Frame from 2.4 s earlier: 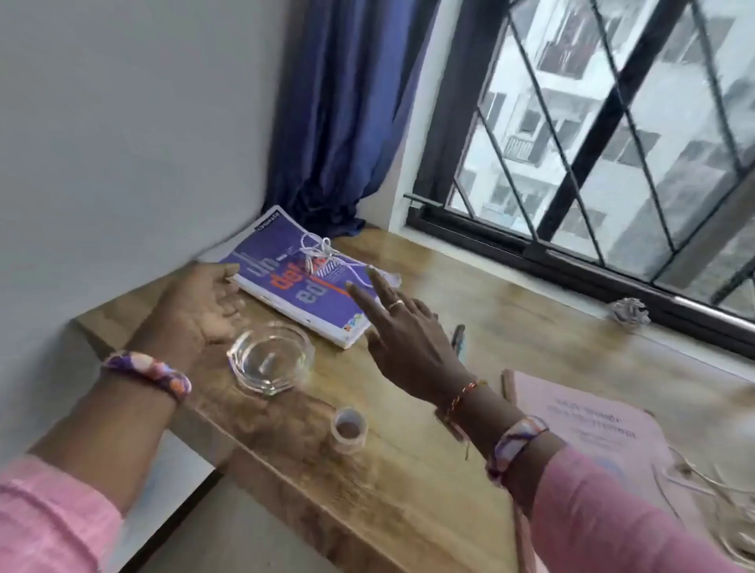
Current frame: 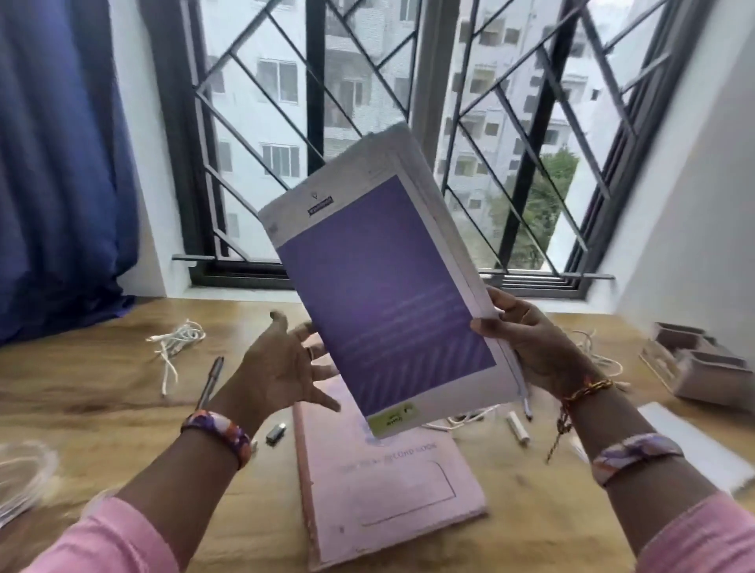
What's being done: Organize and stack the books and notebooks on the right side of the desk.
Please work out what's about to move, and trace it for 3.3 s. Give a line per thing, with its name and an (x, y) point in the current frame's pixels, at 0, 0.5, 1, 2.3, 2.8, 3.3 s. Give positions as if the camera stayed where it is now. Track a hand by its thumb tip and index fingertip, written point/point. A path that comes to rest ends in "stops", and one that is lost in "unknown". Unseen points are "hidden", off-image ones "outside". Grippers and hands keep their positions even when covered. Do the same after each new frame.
purple notebook: (383, 289) (577, 352) (730, 402) (748, 507) (728, 495) (698, 457)
beige tangled cable: (593, 352) (593, 352) (593, 352) (593, 352) (593, 352) (542, 331)

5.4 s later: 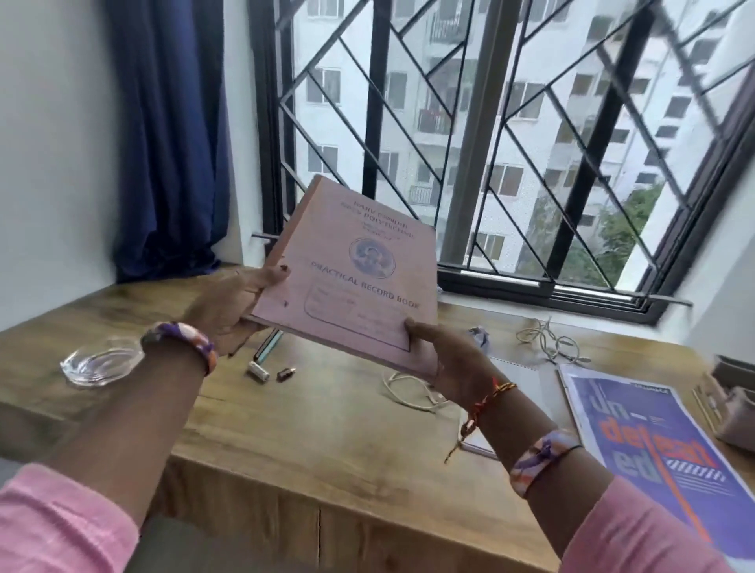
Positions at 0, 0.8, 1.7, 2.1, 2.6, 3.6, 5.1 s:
pink record book: (356, 274) (680, 429) (682, 458) (731, 483) stops
white spiral notepad: (513, 396) (513, 396) (513, 396) (513, 396) (494, 410) (674, 414) (638, 428)
left hand: (286, 279)/(289, 287) (628, 436)/(616, 450) (603, 464)/(580, 453) (518, 409)/(510, 406) (483, 379)/(455, 387) (609, 389)/(621, 402) (494, 480)/(478, 463)
right hand: (398, 326)/(397, 324) outside/(743, 453) (748, 506)/(753, 482) (580, 439)/(571, 405) (508, 407)/(518, 404) (704, 400)/(699, 397) (543, 508)/(519, 463)

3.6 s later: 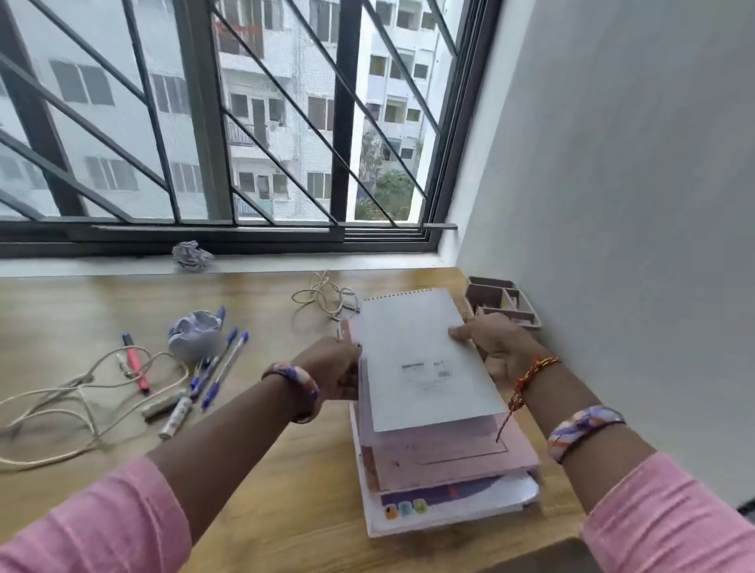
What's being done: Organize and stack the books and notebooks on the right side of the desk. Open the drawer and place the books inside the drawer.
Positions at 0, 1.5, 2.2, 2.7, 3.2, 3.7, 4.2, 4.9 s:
white spiral notepad: (422, 360) (402, 378) stops
left hand: (366, 351)/(375, 364) (225, 532)/(219, 503) outside outside outside outside outside outside
right hand: (446, 336)/(442, 335) (277, 553)/(254, 497) outside outside outside outside outside outside

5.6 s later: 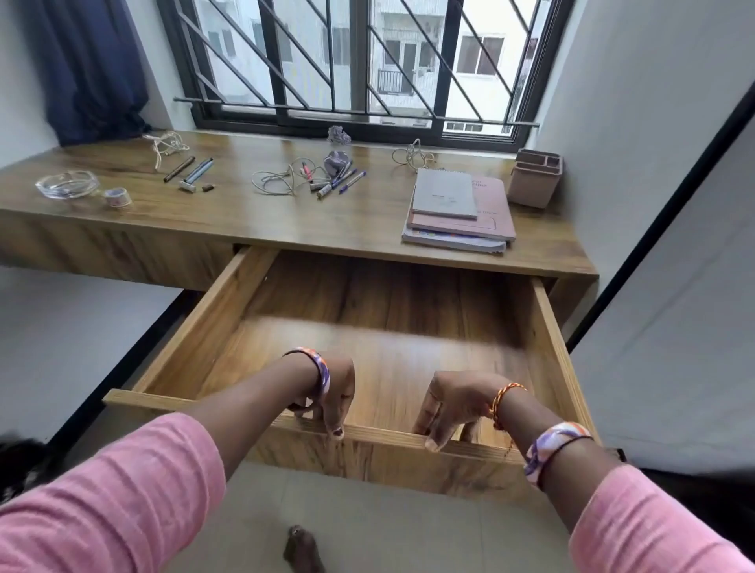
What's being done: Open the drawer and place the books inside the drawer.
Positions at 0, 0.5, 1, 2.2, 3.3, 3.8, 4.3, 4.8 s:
purple notebook: (454, 240) (454, 240) (454, 240) (447, 284) (267, 412) (259, 390) (247, 394) (247, 394)
pink record book: (486, 213) (486, 213) (486, 213) (486, 240) (326, 347) (313, 328) (308, 336) (308, 336)
white spiral notepad: (445, 194) (445, 194) (445, 194) (437, 221) (275, 319) (266, 303) (264, 309) (264, 309)
wooden drawer: (372, 372) (380, 379) (387, 386) (387, 386) (387, 386) (387, 386) (387, 386) (393, 399)

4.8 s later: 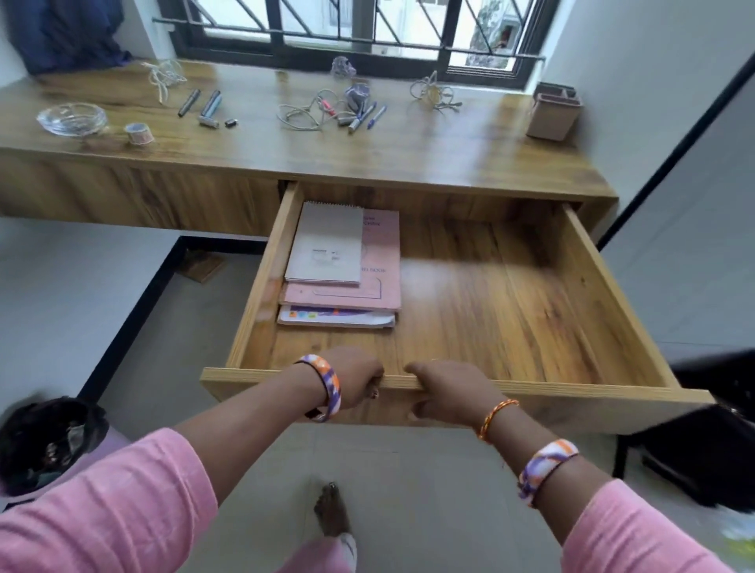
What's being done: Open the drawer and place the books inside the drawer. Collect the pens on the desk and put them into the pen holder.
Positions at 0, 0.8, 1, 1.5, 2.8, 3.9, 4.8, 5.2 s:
wooden drawer: (454, 313) (438, 275) (437, 264) (435, 253) hidden hidden hidden hidden
blue-capped ballpoint pen: (376, 117) (376, 117) (376, 117) (376, 117) (379, 114) (560, 34) (579, 83) (581, 89)
blue-capped pen with pale barrel: (366, 115) (366, 115) (366, 115) (366, 115) (370, 109) (542, 47) (555, 82) (555, 82)
left hand: (376, 381)/(371, 382) (374, 285)/(373, 290) (380, 252)/(387, 223) (382, 209)/(374, 177) (362, 114)/(355, 112) (541, 33)/(540, 29) (545, 64)/(540, 112) (496, 79)/(493, 88)
right hand: (412, 411)/(409, 370) (404, 297)/(400, 275) (404, 275)/(405, 212) (397, 241)/(410, 190) (388, 116)/(374, 112) (564, 20)/(569, 9) (571, 58)/(577, 47) (539, 83)/(530, 88)

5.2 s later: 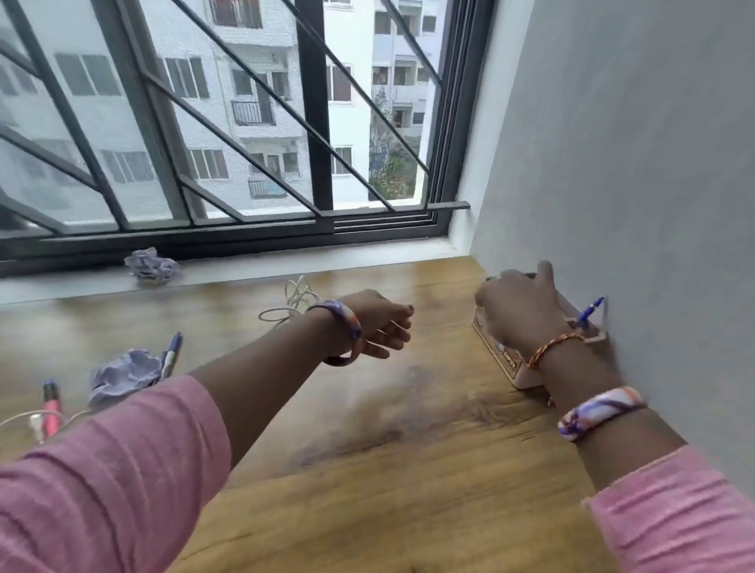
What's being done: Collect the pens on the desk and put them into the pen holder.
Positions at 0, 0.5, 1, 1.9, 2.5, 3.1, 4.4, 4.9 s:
red pen with blue cap: (52, 409) (52, 409) (52, 409) (139, 296) (545, 255) (581, 332) hidden hidden
white and dark pen with blue cap: (170, 357) (170, 357) (170, 357) (283, 303) (591, 270) (589, 323) hidden hidden
clear pen with blue ends: hidden hidden (149, 418) (149, 418) hidden hidden (131, 368) outside
left hand: (413, 307)/(412, 327) (389, 325)/(382, 343) (69, 338)/(43, 352) (146, 271)/(142, 272) (533, 241)/(539, 235) (464, 254)/(454, 250) outside outside
right hand: (494, 302)/(477, 303) (450, 329)/(453, 333) (207, 365)/(165, 347) (299, 275)/(289, 279) (604, 236)/(594, 229) (526, 258)/(522, 248) (198, 342)/(181, 349) outside

